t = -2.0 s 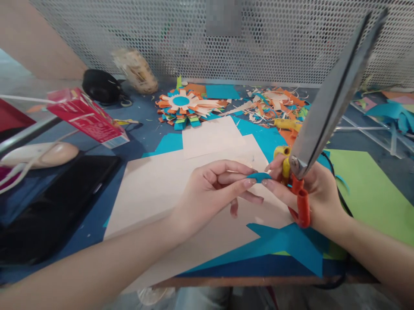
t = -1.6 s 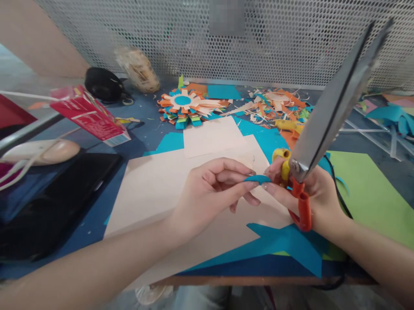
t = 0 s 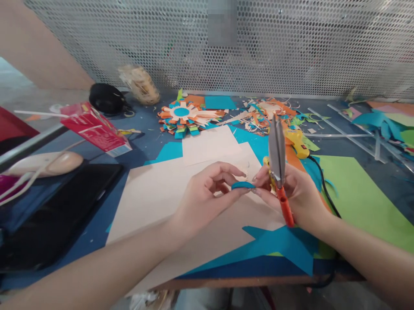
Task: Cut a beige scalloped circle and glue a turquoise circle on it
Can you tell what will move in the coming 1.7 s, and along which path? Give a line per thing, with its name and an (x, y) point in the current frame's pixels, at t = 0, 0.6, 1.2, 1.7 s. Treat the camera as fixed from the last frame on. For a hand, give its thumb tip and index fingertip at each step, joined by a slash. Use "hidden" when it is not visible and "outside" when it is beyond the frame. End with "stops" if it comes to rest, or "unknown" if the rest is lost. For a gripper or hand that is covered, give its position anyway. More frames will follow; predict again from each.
scissors with red and yellow handles: (278, 178) (284, 175) (294, 177) (289, 177)
turquoise paper circle: (243, 185) (243, 198) (244, 200) (245, 191)
left hand: (250, 190)/(242, 178) (237, 194)/(247, 206) (233, 188)/(241, 203) (250, 194)/(243, 183)
right hand: (250, 191)/(261, 182) (255, 189)/(260, 181) (254, 201)/(261, 198) (256, 192)/(262, 188)

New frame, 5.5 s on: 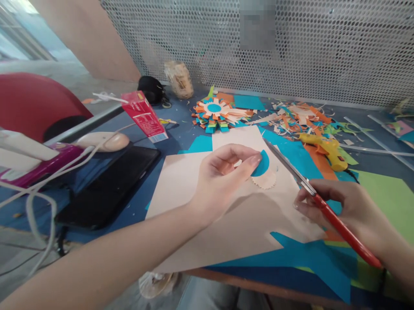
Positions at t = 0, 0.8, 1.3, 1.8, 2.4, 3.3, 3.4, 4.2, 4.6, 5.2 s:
scissors with red and yellow handles: hidden (308, 185) (338, 173) (324, 180) (320, 182) (306, 192) stops
turquoise paper circle: (261, 164) (277, 168) (293, 198) (286, 191) (276, 178) (269, 167) (269, 167) stops
left hand: (261, 155)/(259, 157) (273, 169)/(268, 168) (277, 199)/(287, 208) (276, 196)/(286, 187) (278, 180)/(268, 181) (279, 172)/(261, 172) (280, 170)/(261, 172) (282, 169)/(259, 172) (276, 168)/(259, 170) (274, 167)/(257, 171)

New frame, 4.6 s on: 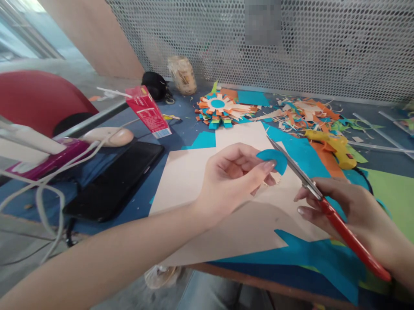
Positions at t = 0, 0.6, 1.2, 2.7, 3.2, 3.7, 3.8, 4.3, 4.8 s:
left hand: (284, 164)/(265, 166) (282, 163)/(263, 167) (285, 165)/(264, 166) (279, 158)/(259, 164) (275, 156)/(258, 165) (275, 154)/(258, 164) (273, 154)/(259, 164) (278, 158)/(261, 166) (275, 154)/(260, 163)

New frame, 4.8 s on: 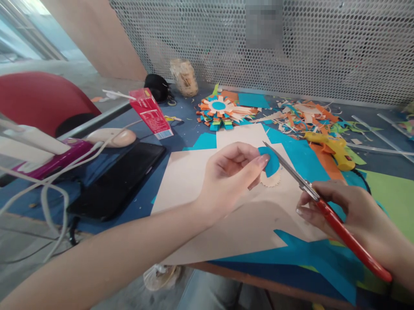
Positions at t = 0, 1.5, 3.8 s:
left hand: (274, 155)/(260, 164) (284, 160)/(266, 167) (286, 163)/(265, 168)

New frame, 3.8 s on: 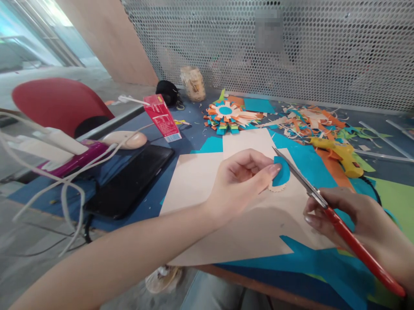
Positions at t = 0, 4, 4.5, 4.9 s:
left hand: (295, 169)/(272, 173) (283, 163)/(276, 167) (283, 163)/(277, 168) (285, 167)/(276, 165)

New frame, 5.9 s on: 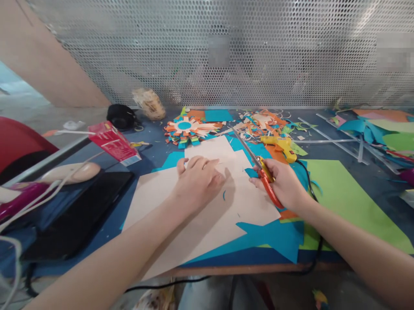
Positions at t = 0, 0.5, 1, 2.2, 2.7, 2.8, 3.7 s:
scissors with red and yellow handles: (261, 171) (263, 163) (257, 173) (256, 176) (264, 169) (265, 166) (257, 179)
turquoise paper circle: (251, 173) (253, 172) (250, 176) (243, 182) (246, 177) (244, 175) (212, 155)
right hand: (244, 180)/(261, 178) (246, 179)/(258, 176) (252, 183)/(260, 180) (240, 184)/(251, 181) (244, 183)/(252, 176) (244, 182)/(251, 176) (242, 191)/(263, 191)

